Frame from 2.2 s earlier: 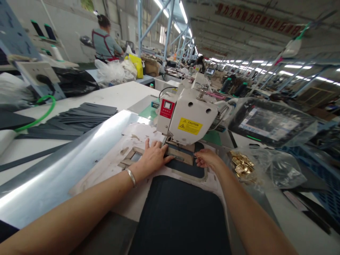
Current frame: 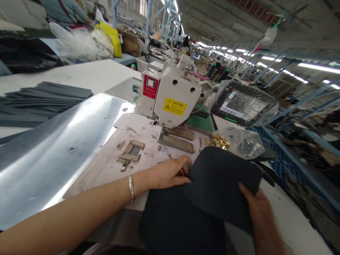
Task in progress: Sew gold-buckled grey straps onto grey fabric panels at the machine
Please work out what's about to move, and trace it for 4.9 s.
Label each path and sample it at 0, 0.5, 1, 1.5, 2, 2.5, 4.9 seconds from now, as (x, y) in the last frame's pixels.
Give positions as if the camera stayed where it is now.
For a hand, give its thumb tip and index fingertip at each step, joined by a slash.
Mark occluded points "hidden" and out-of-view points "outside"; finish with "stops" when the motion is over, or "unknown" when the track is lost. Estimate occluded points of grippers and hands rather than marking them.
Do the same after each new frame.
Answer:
grey fabric panel: (223, 186) (193, 150) (188, 151) (182, 152) (182, 151) (181, 149) (187, 148)
grey fabric strap: (11, 136) (11, 136) (11, 136) (11, 136) (11, 136) hidden (130, 136)
left hand: (189, 182)/(191, 169) (177, 172)/(178, 162) (172, 171)/(170, 159) (175, 170)/(172, 160) (178, 170)/(174, 163) (178, 170)/(175, 163) (128, 134)/(124, 141)
right hand: (235, 182)/(235, 177) (202, 145)/(201, 142) unknown

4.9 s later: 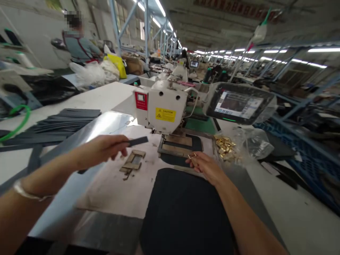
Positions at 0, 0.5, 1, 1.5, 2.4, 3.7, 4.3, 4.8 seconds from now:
grey fabric strap: (123, 145) (184, 156) (186, 155) (184, 147) (179, 144) (181, 147) stops
gold buckle: (192, 157) (194, 154) (193, 156) (194, 148) (192, 147) (196, 147) stops
left hand: (127, 144)/(125, 151) (177, 159)/(177, 160) (187, 156)/(188, 154) (187, 160)/(185, 147) (185, 158)/(181, 144) stops
right hand: (191, 157)/(190, 157) (195, 158)/(191, 155) (193, 158)/(192, 159) (190, 149)/(194, 150) (188, 146)/(192, 148) (192, 147)/(196, 145) stops

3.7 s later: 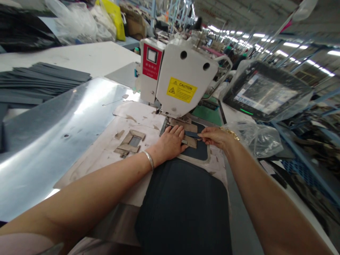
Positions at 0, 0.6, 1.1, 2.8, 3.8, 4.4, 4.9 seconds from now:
grey fabric strap: (190, 135) (190, 134) (189, 135) (188, 134) (183, 133) (184, 132) (172, 129)
gold buckle: (201, 137) (200, 135) (199, 136) (197, 138) (195, 138) (199, 139) (186, 135)
left hand: (187, 145)/(185, 131) (187, 145)/(185, 131) (187, 145)/(185, 131) (186, 145)/(184, 132) (177, 141)/(173, 132) (177, 141)/(168, 131) (165, 135)/(155, 128)
right hand: (196, 136)/(202, 134) (195, 135)/(202, 133) (196, 135)/(202, 134) (195, 137)/(197, 138) (195, 137)/(198, 138) (197, 138)/(199, 139) (186, 134)/(187, 137)

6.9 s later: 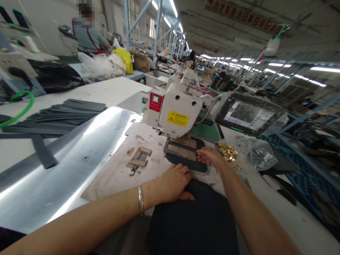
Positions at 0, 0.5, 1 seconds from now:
grey fabric panel: (187, 155) (199, 160) outside
grey fabric panel: (192, 220) (192, 220) (192, 237)
grey fabric strap: (183, 147) (195, 152) hidden
gold buckle: (198, 152) (211, 157) hidden
left hand: (193, 198)/(189, 179) (192, 195)/(195, 184) (194, 195)/(196, 195)
right hand: (196, 152)/(199, 153) (210, 156)/(213, 160) outside/(306, 252)

